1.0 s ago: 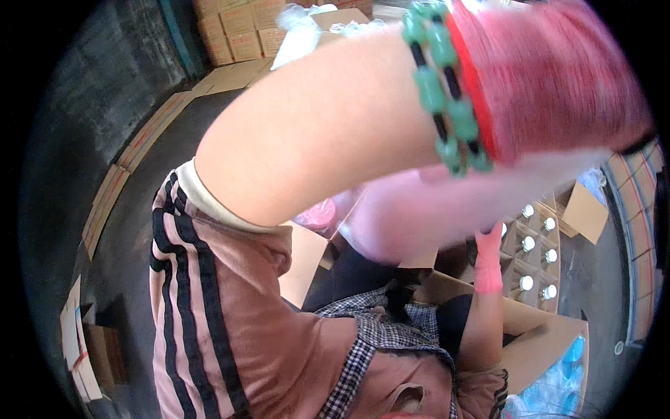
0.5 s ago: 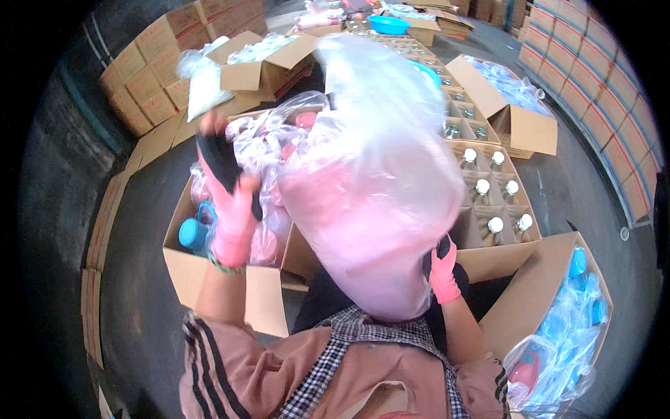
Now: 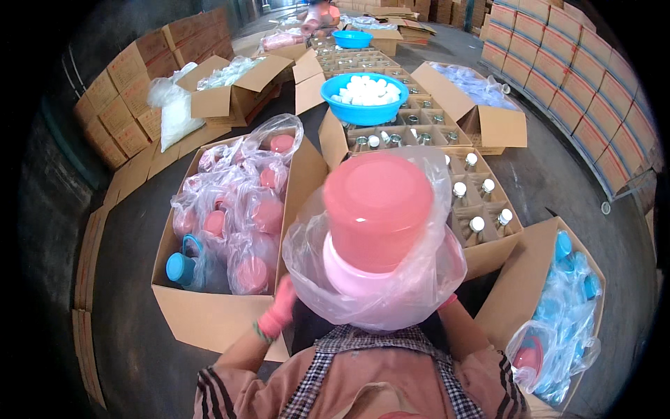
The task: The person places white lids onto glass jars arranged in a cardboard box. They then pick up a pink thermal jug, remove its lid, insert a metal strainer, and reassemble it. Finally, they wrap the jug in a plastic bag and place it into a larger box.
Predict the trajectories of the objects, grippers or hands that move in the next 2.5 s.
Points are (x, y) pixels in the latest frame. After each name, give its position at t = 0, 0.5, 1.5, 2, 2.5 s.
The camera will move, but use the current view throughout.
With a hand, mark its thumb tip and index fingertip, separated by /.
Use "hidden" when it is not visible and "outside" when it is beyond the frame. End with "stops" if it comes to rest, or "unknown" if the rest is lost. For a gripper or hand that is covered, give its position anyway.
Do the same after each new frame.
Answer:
pink thermal jug: (377, 241) (378, 289) (400, 306) (428, 290) (429, 283)
clear plastic bag: (375, 283) (440, 283) (390, 292) (366, 295) (358, 293)
left hand: (310, 293)/(314, 278) (353, 295)/(362, 277) (451, 276)/(469, 262) (405, 251)/(407, 238) (390, 278)/(387, 263)
right hand: (420, 258)/(418, 248) (437, 255)/(420, 251) (433, 368)/(419, 344) (491, 310)/(514, 278) (493, 282)/(507, 245)

